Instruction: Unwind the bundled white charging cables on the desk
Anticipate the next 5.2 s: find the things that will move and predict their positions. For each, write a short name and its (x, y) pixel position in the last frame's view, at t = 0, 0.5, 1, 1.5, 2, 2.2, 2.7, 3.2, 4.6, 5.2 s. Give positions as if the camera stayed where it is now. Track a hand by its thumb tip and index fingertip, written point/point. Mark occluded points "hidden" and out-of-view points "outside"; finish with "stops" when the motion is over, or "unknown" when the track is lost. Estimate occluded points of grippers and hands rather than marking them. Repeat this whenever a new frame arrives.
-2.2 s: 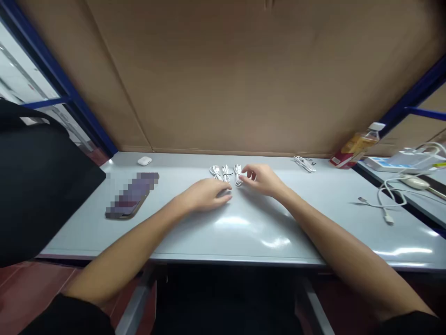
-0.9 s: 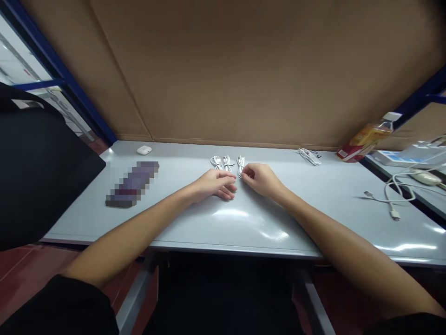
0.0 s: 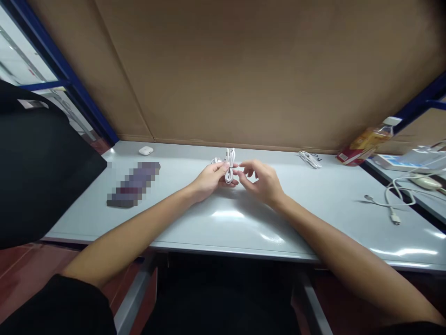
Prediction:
white charging cable: (231, 166) (234, 170) (237, 171) (235, 168) (237, 170) (239, 170) (242, 181) (239, 200) (244, 202) (281, 194)
black twist tie: (233, 167) (236, 171) (238, 176) (236, 170) (237, 173) (237, 173) (238, 172) (238, 171) (263, 166) (263, 166)
left hand: (232, 162)/(239, 167) (236, 165)/(236, 179) (239, 170)/(240, 179) (236, 165)/(239, 172) (239, 170)/(242, 173) (239, 172)/(242, 173) (239, 182)/(242, 177) (242, 179)/(241, 185) (242, 192)/(233, 192) (229, 183)/(231, 174)
right hand: (240, 172)/(238, 170) (243, 173)/(239, 174) (239, 179)/(248, 183) (239, 175)/(238, 173) (240, 171)/(242, 179) (240, 173)/(244, 182) (245, 187)/(250, 190) (243, 173)/(245, 179) (238, 197)/(241, 198) (265, 188)/(269, 185)

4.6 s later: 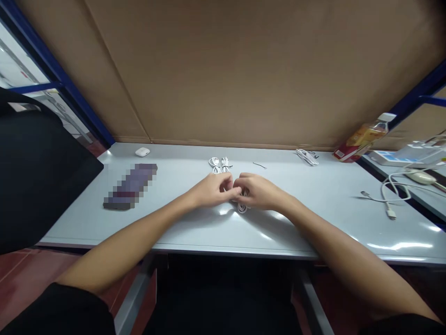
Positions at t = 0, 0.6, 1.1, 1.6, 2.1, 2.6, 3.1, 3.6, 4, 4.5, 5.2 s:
white charging cable: (242, 201) (278, 192) (279, 188) stops
white charging cable: (225, 165) (225, 165) (233, 183) (231, 176) (236, 179) (233, 169) (230, 175) (232, 175) (249, 193) (250, 194) (271, 204)
white charging cable: (214, 165) (214, 165) (214, 165) (214, 165) (214, 165) (214, 165) (214, 165) (214, 165) (214, 165) (216, 166) (219, 173)
black twist tie: (229, 167) (229, 167) (230, 172) (232, 177) (234, 175) (236, 173) (240, 168) (262, 150) (258, 165) stops
left hand: (240, 191)/(231, 192) (227, 183)/(228, 174) (236, 195)/(232, 195) (237, 182)/(232, 173) (237, 184)/(238, 182) (236, 175)/(238, 175) (231, 173)/(232, 182) (233, 172)/(235, 176) (242, 187)/(243, 187) (222, 171)/(222, 170) (219, 181)/(217, 176)
right hand: (236, 196)/(238, 197) (262, 186)/(266, 183) (240, 185)/(238, 188) (238, 176)/(237, 182) (239, 183)/(248, 187) (239, 175)/(240, 180) (239, 170)/(242, 175) (267, 155)/(268, 158) (265, 163)/(264, 166) (243, 191)/(243, 189) (244, 186)/(244, 187)

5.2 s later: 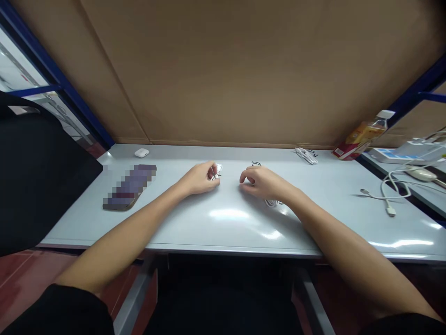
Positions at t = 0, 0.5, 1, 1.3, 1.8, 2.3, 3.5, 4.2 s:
white charging cable: (217, 172) (230, 180) (231, 175) (229, 180) (227, 163) (229, 166) (228, 167) (228, 176)
black twist tie: (219, 175) (231, 183) (232, 178) (232, 174) (233, 167) (233, 171) (230, 173) (230, 174)
left hand: (218, 181)/(215, 176) (232, 187)/(229, 181) (233, 182)/(233, 177) (233, 182)/(234, 177) (233, 173)/(230, 171) (233, 172)/(229, 174) (229, 172)/(231, 170) (233, 177)/(230, 173)
right hand: (243, 185)/(242, 186) (236, 186)/(235, 191) (235, 177)/(239, 185) (234, 177)/(246, 182) (243, 169)/(241, 171) (238, 174)/(237, 173) (233, 172)/(235, 182) (234, 176)/(235, 185)

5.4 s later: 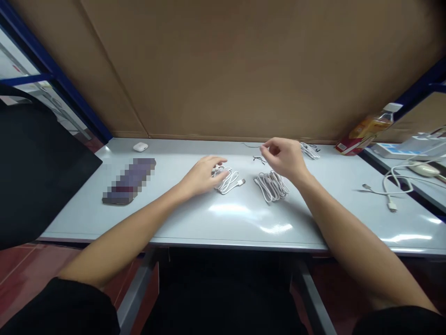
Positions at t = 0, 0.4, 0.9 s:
white charging cable: (228, 181) (241, 186) (248, 194)
black twist tie: (253, 145) (260, 156) (258, 156)
left hand: (229, 173)/(229, 163) (240, 186)/(241, 174) (234, 192)/(236, 189)
right hand: (263, 149)/(263, 154) (269, 157)/(269, 160) (237, 185)/(240, 186)

